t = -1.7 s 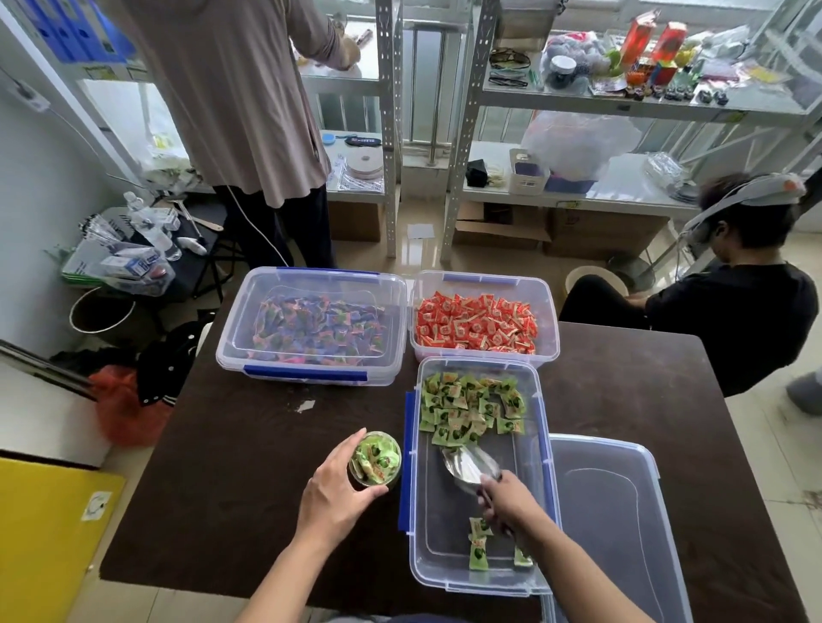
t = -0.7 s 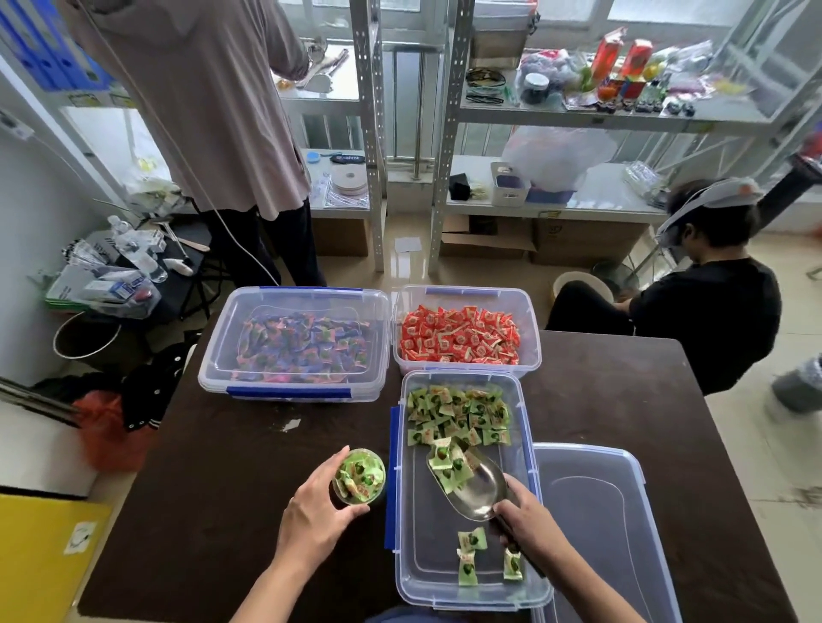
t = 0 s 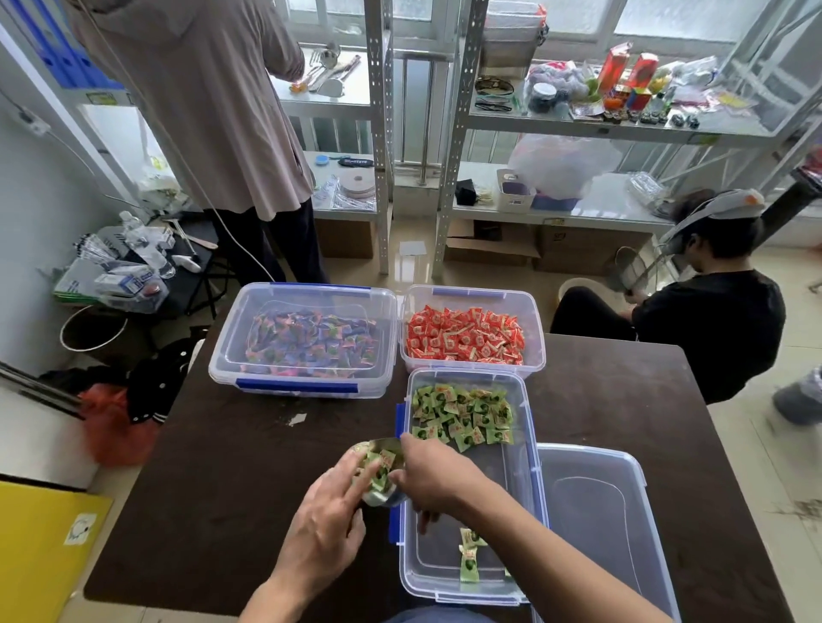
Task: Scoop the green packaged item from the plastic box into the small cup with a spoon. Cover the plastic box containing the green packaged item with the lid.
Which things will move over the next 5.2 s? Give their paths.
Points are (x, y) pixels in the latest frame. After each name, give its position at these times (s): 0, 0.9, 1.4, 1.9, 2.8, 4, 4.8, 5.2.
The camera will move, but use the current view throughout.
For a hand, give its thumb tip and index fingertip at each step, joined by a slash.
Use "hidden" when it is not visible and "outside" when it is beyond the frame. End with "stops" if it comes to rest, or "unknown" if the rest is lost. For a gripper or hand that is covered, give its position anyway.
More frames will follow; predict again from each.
metal scoop: (389, 456) (500, 512) (488, 513) (475, 476) (453, 469) (467, 477) stops
clear plastic lid: (601, 537) (601, 537) (601, 537) (601, 537) (601, 537) (601, 537) (601, 557) (624, 563)
left hand: (358, 522)/(376, 459) (363, 544)/(378, 474) (374, 516)/(376, 470) (368, 525)/(371, 460) (368, 512)/(358, 493) (648, 599)/(606, 537) (609, 620)/(538, 578) (601, 602)/(550, 573)
right hand: (395, 470)/(407, 459) (521, 518)/(524, 478) (503, 535)/(506, 512) (471, 495)/(483, 492) (451, 516)/(477, 487) (661, 537)/(678, 508) (660, 563)/(660, 532) (680, 556)/(689, 545)

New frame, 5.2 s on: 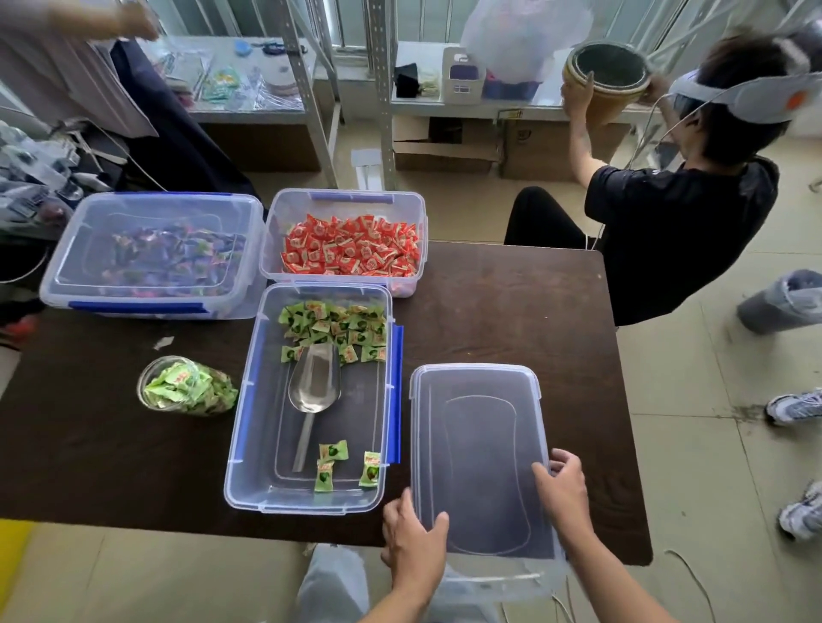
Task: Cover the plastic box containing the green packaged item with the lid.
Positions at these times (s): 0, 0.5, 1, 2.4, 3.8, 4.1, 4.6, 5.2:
clear plastic lid: (482, 473) (511, 461) (305, 397) (316, 428) stops
clear plastic box of green packets: (316, 396) (316, 396) (316, 396) (321, 434) stops
left hand: (440, 509)/(401, 484) (455, 486)/(426, 444) (241, 415)/(215, 399) (258, 433)/(230, 405) (256, 427)/(240, 393) (251, 424)/(241, 385) (251, 425)/(233, 385) (258, 411)/(241, 374)
right hand: (533, 465)/(551, 454) (565, 433)/(558, 447) (362, 382)/(374, 368) (371, 407)/(404, 379) (365, 413)/(398, 382) (366, 414)/(398, 382) (361, 413)/(394, 379) (376, 407)/(406, 380)

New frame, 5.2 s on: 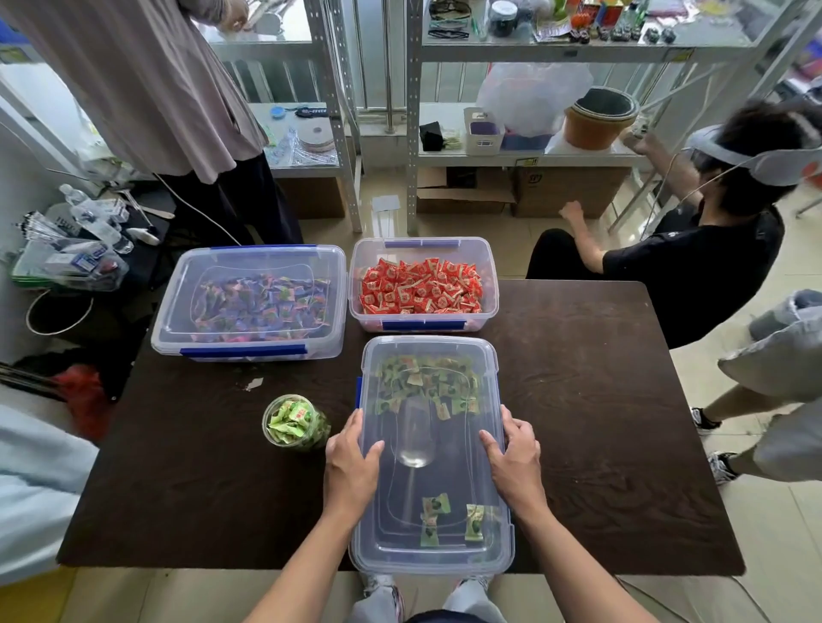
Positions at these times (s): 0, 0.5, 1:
left hand: (378, 441)/(356, 407) (375, 443)/(359, 411) (384, 437)/(356, 442)
right hand: (486, 432)/(506, 406) (483, 429)/(499, 404) (476, 427)/(504, 425)

